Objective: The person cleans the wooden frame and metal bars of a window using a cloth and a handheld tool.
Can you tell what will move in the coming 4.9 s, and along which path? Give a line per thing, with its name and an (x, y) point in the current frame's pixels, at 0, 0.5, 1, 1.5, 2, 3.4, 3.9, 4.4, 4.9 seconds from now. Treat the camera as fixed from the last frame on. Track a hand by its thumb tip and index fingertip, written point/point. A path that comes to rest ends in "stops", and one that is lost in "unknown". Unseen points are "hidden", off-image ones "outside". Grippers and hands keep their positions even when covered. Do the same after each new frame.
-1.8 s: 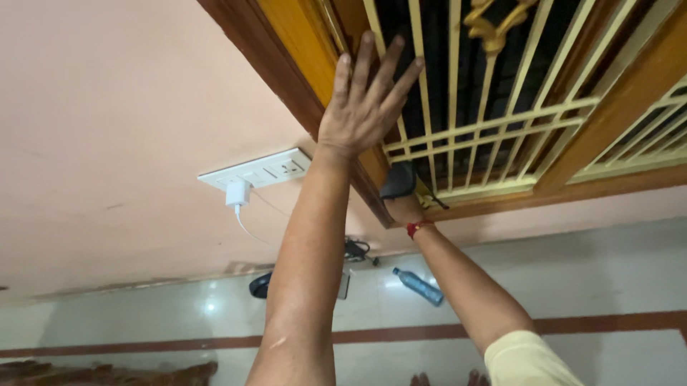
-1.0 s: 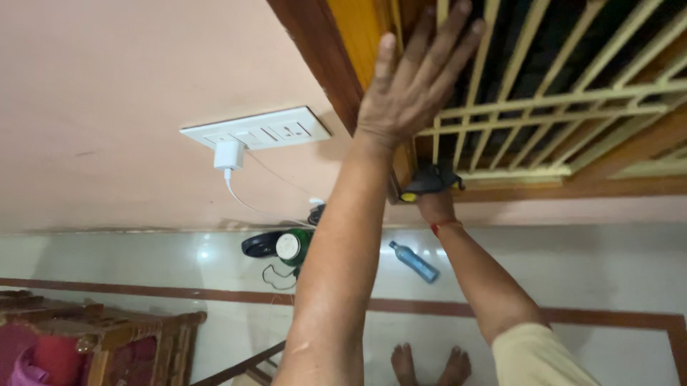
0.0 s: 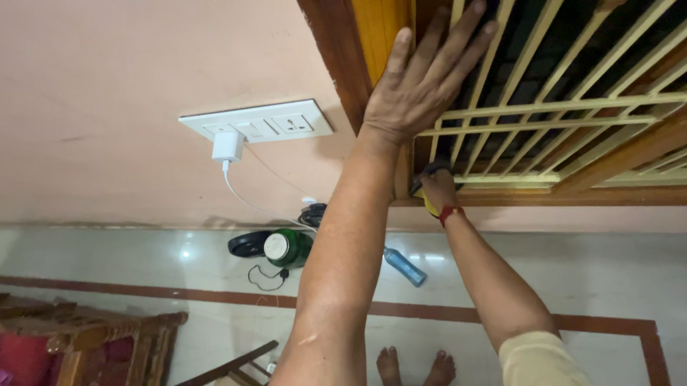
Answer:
gray and yellow cleaning cloth: (432, 177) (477, 150) (444, 174) (441, 182) (454, 183) (451, 183) (462, 180) (481, 190) (460, 188)
left hand: (438, 61)/(478, 33) (431, 59)/(473, 28) (427, 61)/(473, 32) (432, 59)/(471, 30) (433, 58)/(480, 22) (429, 56)/(475, 25) (429, 57)/(473, 25) (424, 60)/(467, 30) (432, 60)/(474, 29)
right hand: (423, 176)/(420, 177) (468, 153)/(471, 144) (439, 173)/(438, 172) (436, 173)/(439, 174) (436, 201)/(452, 195) (445, 197)/(455, 185) (462, 184)/(476, 172) (470, 190)/(477, 183) (452, 180)/(449, 184)

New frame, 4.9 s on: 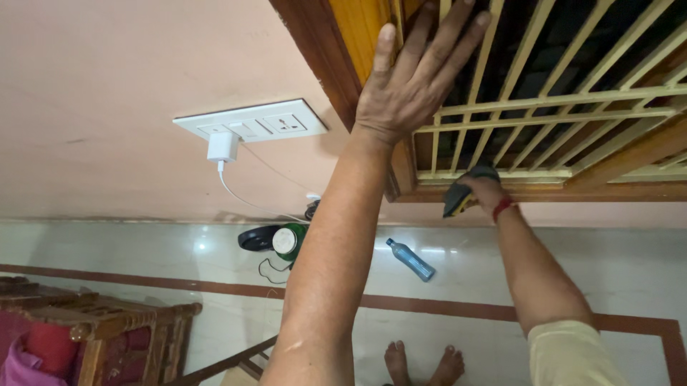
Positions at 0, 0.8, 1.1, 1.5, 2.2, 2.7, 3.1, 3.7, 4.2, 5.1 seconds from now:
gray and yellow cleaning cloth: (468, 186) (502, 184) (500, 175) (485, 186) (518, 176) (492, 187) (520, 189) (543, 170) (521, 180) (540, 193)
left hand: (429, 59)/(471, 26) (424, 49)/(467, 15) (421, 52)/(470, 12) (422, 54)/(469, 14) (418, 50)/(463, 8) (417, 54)/(465, 14) (421, 51)/(467, 11) stops
right hand: (460, 178)/(456, 181) (487, 186)/(496, 167) (488, 178)/(496, 166) (481, 173)/(479, 182) (507, 184)/(502, 186) (490, 174)/(487, 184) (508, 193)/(520, 177) (519, 175)/(529, 171) (510, 173)/(507, 180) (531, 190)/(538, 192)

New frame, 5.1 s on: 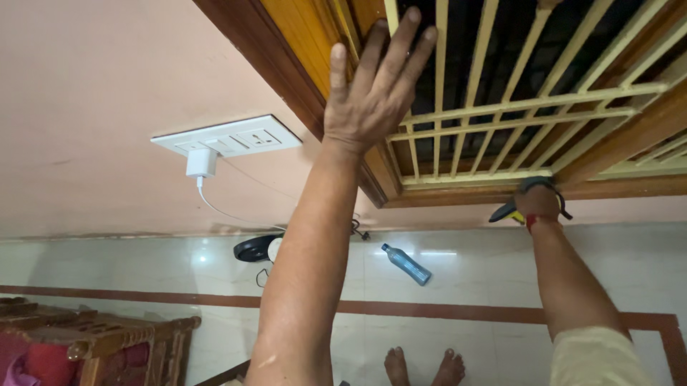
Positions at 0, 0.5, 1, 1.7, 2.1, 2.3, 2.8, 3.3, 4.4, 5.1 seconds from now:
gray and yellow cleaning cloth: (526, 193) (533, 181) (527, 188) (509, 186) (510, 185) (496, 194) (489, 189) (469, 189) (446, 190) (437, 187)
left hand: (393, 66)/(428, 28) (386, 66)/(424, 30) (389, 66)/(424, 31) (386, 68)/(421, 30) (387, 67)/(423, 29) (386, 69)/(423, 30) (386, 68)/(418, 34) (384, 69)/(418, 36) (384, 70)/(414, 40) (381, 65)/(413, 34)
right hand: (516, 191)/(524, 192) (506, 200)/(527, 193) (523, 191)/(530, 189) (500, 194)/(509, 190) (501, 196)/(512, 198) (489, 208)/(498, 210) (470, 203)/(481, 208) (460, 207)/(465, 210) (429, 204)/(440, 211) (430, 206)/(436, 206)

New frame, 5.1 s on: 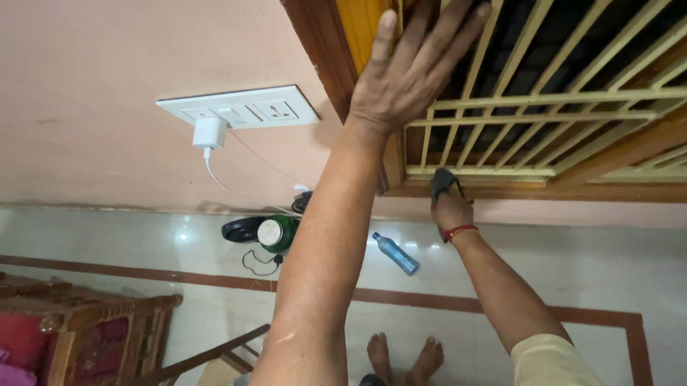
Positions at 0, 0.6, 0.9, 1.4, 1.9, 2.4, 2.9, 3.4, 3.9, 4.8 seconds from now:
gray and yellow cleaning cloth: (443, 184) (436, 181) (437, 186) (411, 189) (419, 193) (417, 199) (532, 200) (521, 210) (426, 207) (553, 212)
left hand: (423, 49)/(466, 18) (423, 51)/(468, 22) (424, 48)/(469, 19) (425, 54)/(472, 23) (425, 48)/(475, 8) (434, 48)/(468, 13) (440, 46)/(462, 18) (437, 43)/(465, 15) (460, 53)/(483, 22) (463, 52)/(475, 30)
right hand: (434, 202)/(439, 203) (426, 200)/(430, 205) (422, 205)/(424, 211) (402, 200)/(410, 198) (420, 216)/(420, 220) (423, 211)/(421, 213) (539, 215)/(539, 218) (516, 222)/(524, 225) (413, 219)/(416, 221) (546, 229)/(553, 233)

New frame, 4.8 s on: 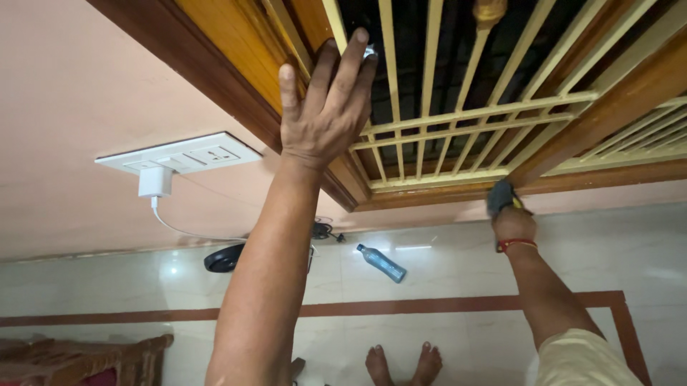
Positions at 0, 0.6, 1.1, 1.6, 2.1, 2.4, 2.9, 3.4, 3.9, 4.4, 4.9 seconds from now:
gray and yellow cleaning cloth: (501, 198) (525, 152) outside (663, 115) (604, 130) outside outside (638, 47) outside outside outside
left hand: (352, 79)/(360, 56) (351, 84)/(355, 65) (359, 95)/(362, 74) (360, 100)/(366, 79) (365, 98)/(372, 79) (359, 104)/(370, 75) (470, 6)/outside unknown
right hand: (497, 215)/(504, 218) (523, 153)/(528, 137) outside unknown

